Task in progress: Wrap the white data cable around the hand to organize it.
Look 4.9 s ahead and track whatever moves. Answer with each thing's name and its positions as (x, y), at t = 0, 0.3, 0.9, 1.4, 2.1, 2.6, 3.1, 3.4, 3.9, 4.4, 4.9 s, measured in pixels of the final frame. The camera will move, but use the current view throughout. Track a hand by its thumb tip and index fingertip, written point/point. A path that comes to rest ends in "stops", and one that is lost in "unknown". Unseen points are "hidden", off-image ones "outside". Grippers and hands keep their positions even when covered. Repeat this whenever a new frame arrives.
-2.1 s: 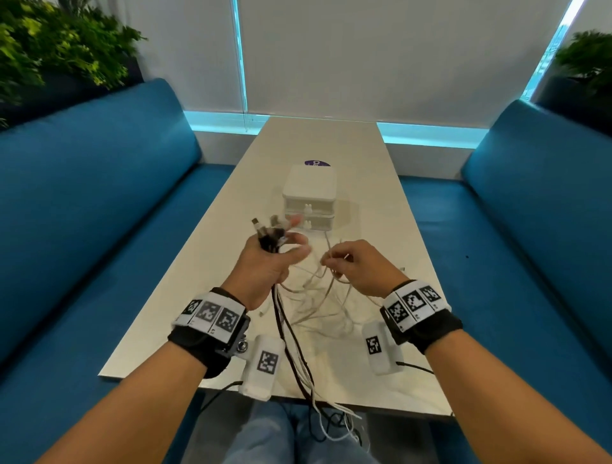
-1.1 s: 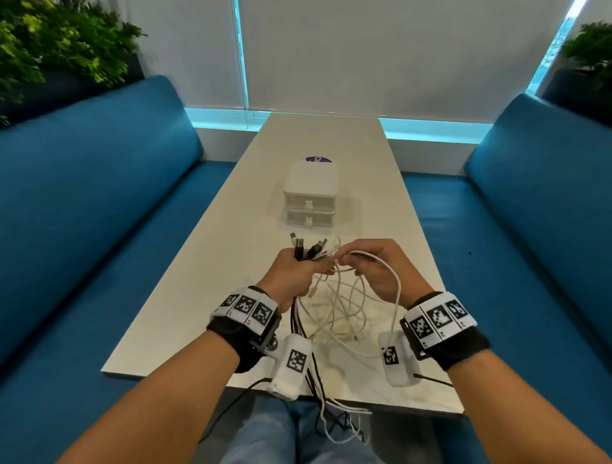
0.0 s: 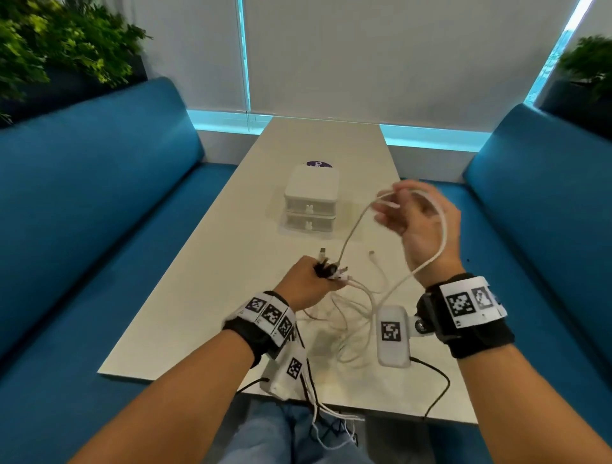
bundle of black and white cables: (306, 311) (286, 296) (282, 305) (286, 310) (301, 313) (335, 323) (472, 386) (493, 408) (492, 433) (465, 405) (494, 312)
white data cable: (406, 249) (396, 254) (359, 216) (358, 270) (352, 311) (413, 306) (511, 460) outside hidden hidden hidden
left hand: (345, 279)/(335, 283) (317, 256)/(312, 260) (318, 267)/(319, 272) (322, 274)/(330, 272) (342, 284)/(338, 288) (392, 288)/(390, 301) (569, 345)/(554, 383) (594, 373)/(565, 412) (564, 384)/(567, 393) (524, 350)/(537, 331) (533, 222)/(529, 262)
right hand: (399, 190)/(394, 188) (426, 222)/(395, 205) (379, 196)/(367, 200) (373, 205)/(365, 206) (357, 260)/(349, 199) (444, 296)/(430, 305) outside outside (533, 319)/(504, 343) (535, 271)/(474, 302) (511, 283)/(467, 328)

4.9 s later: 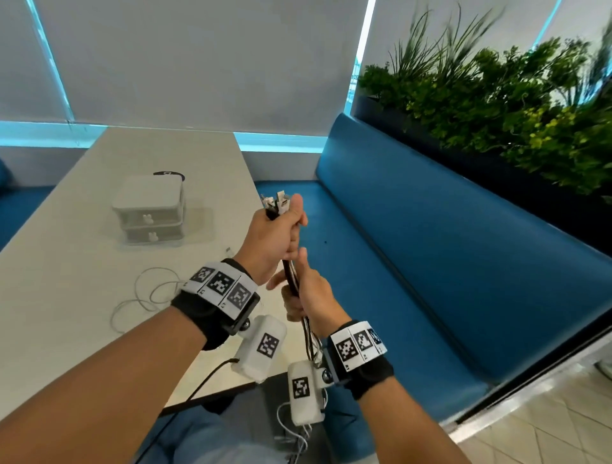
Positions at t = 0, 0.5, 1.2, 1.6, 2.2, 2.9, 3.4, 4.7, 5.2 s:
bundle of black and white cables: (290, 268) (270, 287) (291, 299) (321, 269) (318, 262) (299, 331) (241, 350) (93, 360) (92, 371)
white data cable: (191, 293) (191, 293) (191, 293) (191, 293) (191, 293) (191, 293) (191, 293) (169, 314) (176, 317)
left hand: (298, 194)/(300, 224) (306, 237)/(292, 247) (339, 273)/(317, 282) (355, 230)/(328, 243) (348, 213)/(324, 232) (344, 320)/(310, 303) (252, 281)/(265, 271) (80, 294)/(100, 300) (82, 309)/(97, 318)
right hand: (301, 244)/(278, 287) (313, 301)/(311, 318) (331, 265)/(334, 277) (324, 347)/(337, 365) (310, 410)/(329, 402) (345, 350)/(341, 344) (216, 272)/(220, 255) (149, 312)/(143, 313) (161, 325)/(155, 322)

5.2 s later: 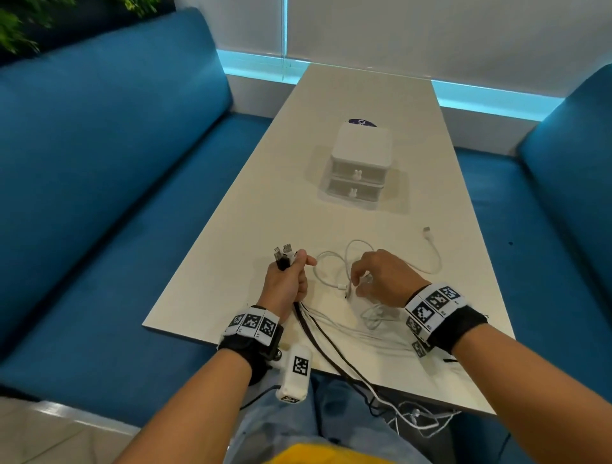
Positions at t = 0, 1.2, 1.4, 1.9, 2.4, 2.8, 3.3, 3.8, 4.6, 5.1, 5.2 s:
bundle of black and white cables: (301, 311) (327, 302) (325, 280) (336, 253) (356, 258) (348, 254) (350, 254) (343, 263) (395, 324) (469, 381) (472, 388)
white data cable: (368, 287) (357, 277) (353, 254) (396, 254) (412, 236) (435, 201) (426, 256) (428, 208) (502, 256) (545, 393) (554, 398)
left hand: (302, 252)/(312, 265) (338, 238)/(339, 245) (307, 205)/(325, 221) (335, 165)/(324, 191) (394, 194)/(392, 206) (372, 182)/(366, 198) (396, 188)/(392, 197) (391, 202)/(386, 209) (431, 283)/(447, 287) (487, 361)/(506, 371) (498, 374)/(515, 381)
right hand: (357, 291)/(352, 285) (332, 242)/(333, 244) (340, 249)/(349, 243) (403, 232)/(396, 238) (400, 178)/(389, 208) (445, 155)/(442, 153) (398, 197)/(391, 208) (434, 200)/(444, 158) (483, 290)/(529, 206) (531, 311)/(512, 321) (553, 319)/(533, 330)

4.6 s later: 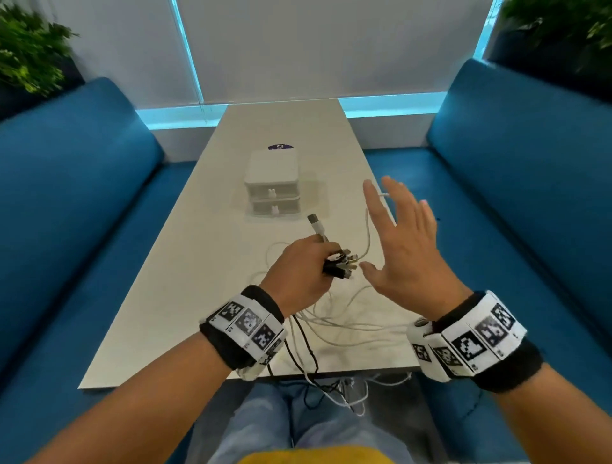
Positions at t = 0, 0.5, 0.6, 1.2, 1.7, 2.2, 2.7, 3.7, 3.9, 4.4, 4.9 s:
bundle of black and white cables: (306, 311) (377, 341) (381, 346) (382, 322) (371, 314) (364, 312) (381, 316) (454, 369) (467, 375) (494, 357) (488, 340)
white data cable: (368, 230) (429, 330) (437, 332) (468, 370) (431, 351) (471, 296) (512, 290) (527, 392) (526, 432) hidden hidden
left hand: (327, 267)/(340, 267) (386, 319)/(404, 322) (396, 327)/(411, 329) (401, 259)/(417, 278) (385, 244)/(402, 263) (402, 251)/(407, 272) (438, 269)/(419, 281) (515, 317)/(488, 326) (539, 326)/(516, 352) (590, 291)/(588, 318) (590, 269)/(568, 308)
right hand: (365, 261)/(365, 186) (398, 266)/(388, 279) (416, 268)/(405, 282) (420, 334)/(417, 328) (418, 348)/(415, 347) (482, 294)/(483, 301) (525, 299)/(527, 310) (490, 382)/(497, 385) (541, 335)/(516, 322) (453, 382)/(467, 405) (438, 428)/(453, 421)

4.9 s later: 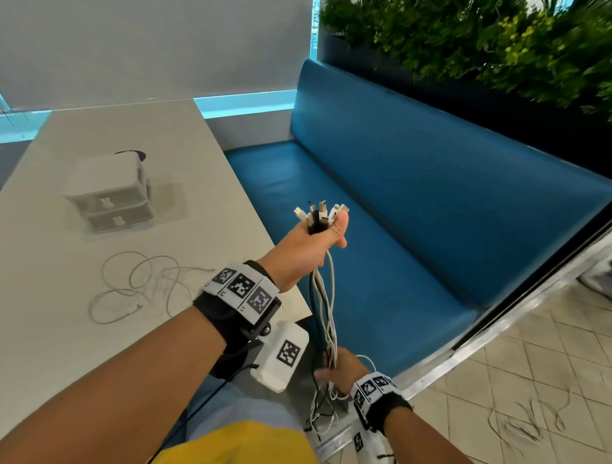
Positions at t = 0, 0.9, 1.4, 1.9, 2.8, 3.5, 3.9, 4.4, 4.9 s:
bundle of black and white cables: (322, 287) (274, 316) (271, 304) (263, 267) (63, 315) (48, 335) (88, 326) (111, 320) (123, 315)
thin white data cable: (142, 285) (142, 285) (142, 285) (142, 285) (170, 286) (171, 270) (162, 281) (185, 258) (191, 249)
left hand: (347, 208)/(346, 242) (299, 271)/(303, 254) (303, 246)/(306, 248) (258, 173)/(258, 207) (74, 224)/(66, 256) (56, 255)/(74, 274) (100, 254)/(111, 263) (124, 271)/(124, 263) (119, 248)/(125, 257)
right hand: (315, 377)/(324, 365) (258, 216)/(250, 241) (257, 207)/(266, 239) (270, 186)/(232, 229) (168, 302)/(166, 307) (128, 302)/(131, 300) (98, 252)/(101, 249) (121, 257)/(127, 241) (121, 267)/(150, 254)

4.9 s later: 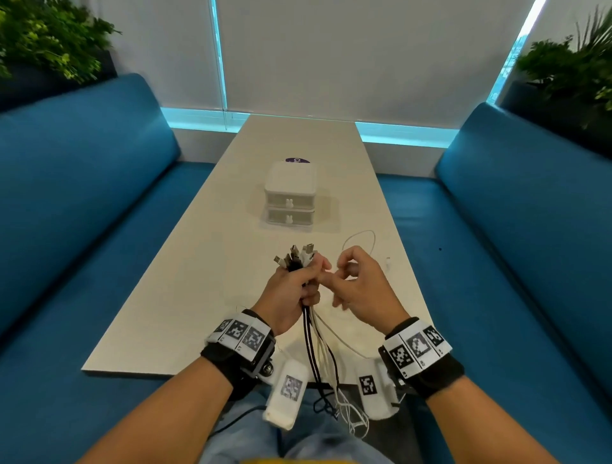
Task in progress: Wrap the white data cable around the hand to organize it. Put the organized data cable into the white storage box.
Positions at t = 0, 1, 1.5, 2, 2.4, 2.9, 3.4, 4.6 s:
bundle of black and white cables: (310, 316) (423, 343) (470, 395) (495, 400) (466, 382) (479, 419) (474, 420) (474, 383)
thin white data cable: (349, 268) (499, 409) outside hidden hidden hidden hidden hidden
left hand: (321, 256)/(327, 267) (445, 258)/(455, 293) (524, 352)/(524, 366) (551, 345)/(542, 379) (573, 319)/(550, 356) (525, 371)/(523, 403) (507, 381)/(506, 389) (460, 318)/(438, 345)
right hand: (317, 273)/(339, 269) (472, 387)/(488, 435) (484, 425)/(488, 387) (460, 415)/(464, 371) outside (474, 438)/(468, 392) (490, 310)/(458, 335) (429, 324)/(438, 348)

